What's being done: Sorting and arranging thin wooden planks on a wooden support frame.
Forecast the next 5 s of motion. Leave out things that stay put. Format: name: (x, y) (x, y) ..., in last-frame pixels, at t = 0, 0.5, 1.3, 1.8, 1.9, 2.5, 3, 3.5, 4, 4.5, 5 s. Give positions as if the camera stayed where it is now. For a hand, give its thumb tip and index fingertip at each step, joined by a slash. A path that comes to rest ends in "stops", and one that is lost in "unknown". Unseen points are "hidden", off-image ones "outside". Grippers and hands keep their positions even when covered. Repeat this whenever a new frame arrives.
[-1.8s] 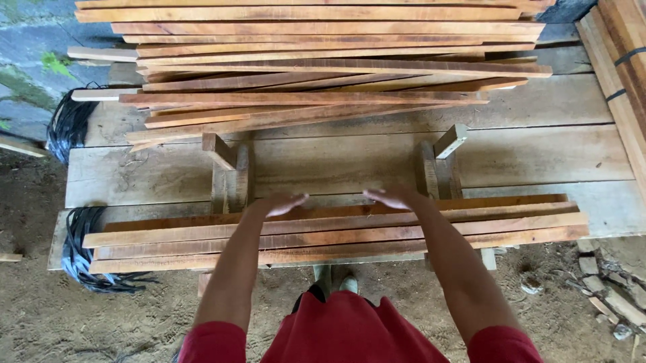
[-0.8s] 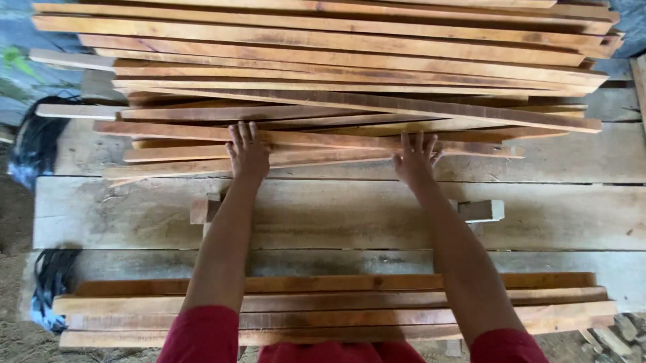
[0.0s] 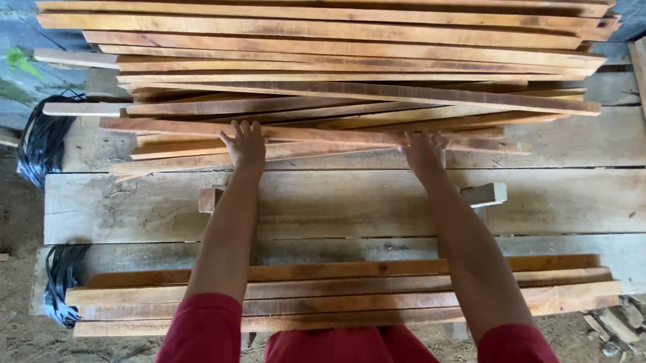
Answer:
thin reddish wooden plank: (315, 135) (345, 141) (328, 227) (331, 249) (332, 255) (329, 260) (325, 251) (330, 264) stops
left hand: (260, 139)/(253, 123) (265, 149)/(253, 128) (255, 225)/(250, 211) (272, 255)/(264, 234) (275, 248)/(270, 240) (277, 252)/(266, 241) (275, 246)/(256, 234) (274, 250)/(269, 247) (297, 248)/(291, 246) (253, 232)/(246, 247) (256, 232)/(249, 250)
right hand: (405, 145)/(407, 130) (439, 149)/(452, 130) (431, 227)/(441, 208) (410, 246)/(426, 230) (410, 248)/(421, 234) (412, 252)/(421, 239) (410, 248)/(422, 232) (415, 244)/(420, 239) (382, 245)/(390, 239) (405, 234)/(417, 236) (408, 222)/(421, 240)

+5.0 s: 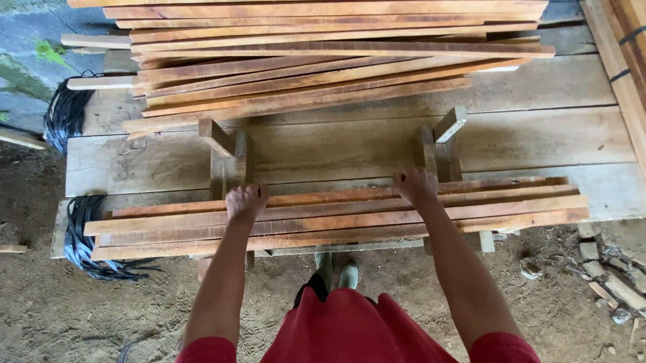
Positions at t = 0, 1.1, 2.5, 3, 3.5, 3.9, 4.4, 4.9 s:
long orange-brown wooden plank: (333, 90) (333, 90) (356, 91) (354, 101) (324, 149) (330, 174) (325, 186) (326, 189)
left hand: (263, 185)/(256, 202) (286, 121)/(283, 107) (283, 108)/(275, 95) (309, 120)/(291, 106) (294, 165)/(274, 154) (288, 180)/(278, 182) (289, 192)/(275, 198) (281, 197)/(261, 201)
right hand: (397, 171)/(410, 185) (390, 111)/(394, 87) (398, 95)/(410, 84) (389, 116)/(396, 91) (374, 161)/(398, 151) (368, 174)/(384, 178) (366, 188)/(386, 193) (372, 190)/(394, 192)

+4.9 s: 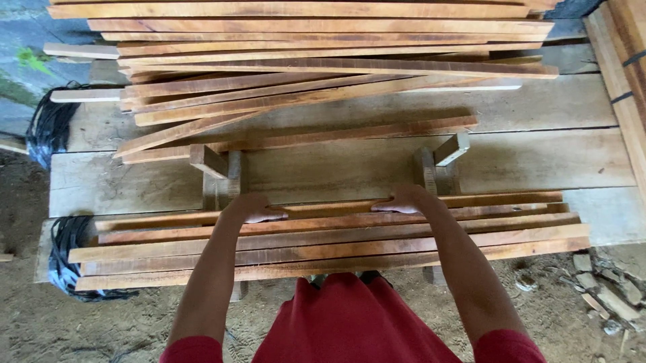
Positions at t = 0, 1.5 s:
left hand: (279, 216)/(258, 218) (287, 205)/(270, 212)
right hand: (375, 210)/(397, 210) (375, 187)/(391, 195)

